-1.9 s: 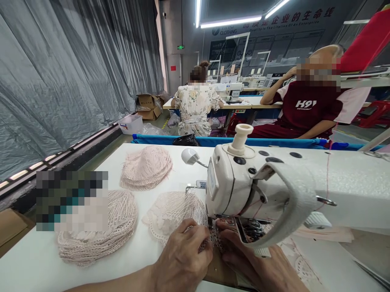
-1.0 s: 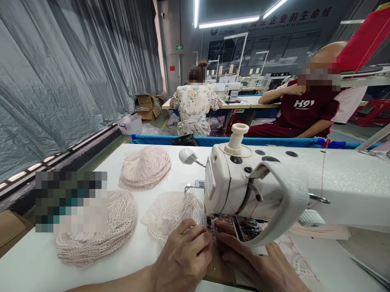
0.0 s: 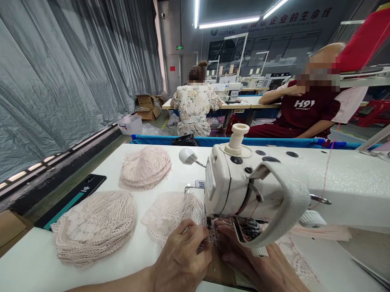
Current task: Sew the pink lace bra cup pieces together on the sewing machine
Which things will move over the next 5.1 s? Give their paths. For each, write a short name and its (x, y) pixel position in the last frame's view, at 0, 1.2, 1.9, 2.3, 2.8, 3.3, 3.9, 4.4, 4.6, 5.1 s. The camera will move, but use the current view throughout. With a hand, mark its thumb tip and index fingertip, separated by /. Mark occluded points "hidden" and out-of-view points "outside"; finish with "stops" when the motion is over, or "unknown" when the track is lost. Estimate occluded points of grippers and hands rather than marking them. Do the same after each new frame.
left hand: (204, 249)/(210, 253) (209, 249)/(213, 253) (209, 249)/(211, 255) (211, 246)/(214, 252) (220, 250)/(218, 246) (220, 252)/(217, 247) (212, 245)/(213, 254) (216, 245)/(216, 251) stops
right hand: (228, 243)/(216, 228) (227, 242)/(218, 233) (226, 243)/(216, 234) (225, 245)/(217, 234) (226, 252)/(218, 231) (229, 257)/(218, 231) (230, 239)/(220, 240) (231, 241)/(219, 236) stops

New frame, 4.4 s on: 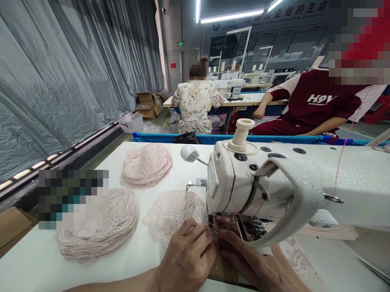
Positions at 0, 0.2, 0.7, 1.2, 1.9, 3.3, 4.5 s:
left hand: (218, 243)/(218, 249) (217, 243)/(218, 248) (218, 244)/(217, 250) (218, 242)/(218, 250) (216, 242)/(217, 248) (209, 241)/(216, 249) (211, 241)/(215, 241)
right hand: (234, 239)/(221, 234) (233, 241)/(219, 234) (233, 240)/(220, 232) (222, 240)/(219, 229) (229, 249)/(221, 231) (231, 249)/(220, 235) (225, 255)/(215, 237)

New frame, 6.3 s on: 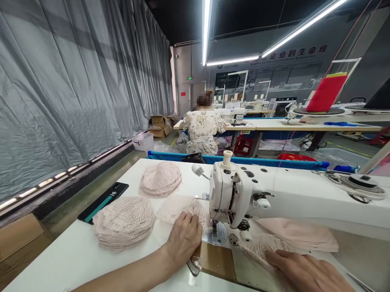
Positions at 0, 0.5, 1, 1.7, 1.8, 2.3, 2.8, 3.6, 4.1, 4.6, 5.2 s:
pink lace bra cup with mesh lining: (182, 213) (178, 227) (178, 241) (172, 254) (171, 253) (164, 254) (169, 267) outside outside outside outside
flat pink lace cup piece: hidden (259, 260) outside outside outside outside outside outside outside outside outside
left hand: (189, 224)/(195, 232) (188, 251)/(189, 251) (174, 269)/(181, 282) outside outside outside outside outside outside outside outside

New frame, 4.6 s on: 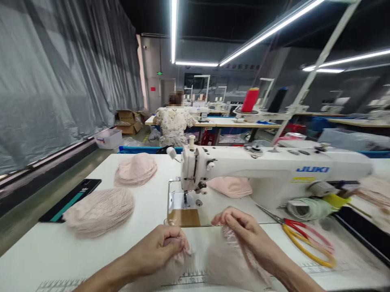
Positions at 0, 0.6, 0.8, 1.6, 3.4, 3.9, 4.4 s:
pink lace bra cup with mesh lining: (166, 264) (174, 255) (168, 257) (150, 231) (158, 230) (186, 239) outside
flat pink lace cup piece: (233, 261) (230, 261) (225, 263) (211, 258) hidden hidden (266, 231)
left hand: (191, 236)/(190, 252) (214, 243)/(215, 252) (211, 242)/(212, 253) (179, 218)/(191, 203) unknown
right hand: (226, 214)/(222, 228) (233, 228)/(220, 222) (228, 252)/(221, 225) (221, 232)/(214, 232) unknown

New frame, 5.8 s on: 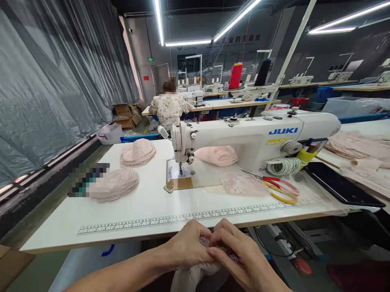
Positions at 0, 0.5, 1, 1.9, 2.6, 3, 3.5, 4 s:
pink lace bra cup with mesh lining: (195, 273) (207, 274) (203, 273) (205, 276) (206, 269) (199, 254) (170, 209) (170, 215)
left hand: (223, 260)/(212, 260) (230, 263)/(223, 259) (221, 255)/(217, 256) (219, 258)/(219, 259) (201, 249)/(204, 246) (182, 223)/(182, 230) (178, 177)/(178, 178) (180, 176)/(182, 178)
right hand: (214, 245)/(217, 252) (247, 247)/(259, 266) (227, 247)/(221, 249) (256, 268)/(262, 280) (203, 246)/(212, 261) (188, 228)/(200, 242) (190, 178)/(184, 179) (188, 180)/(182, 183)

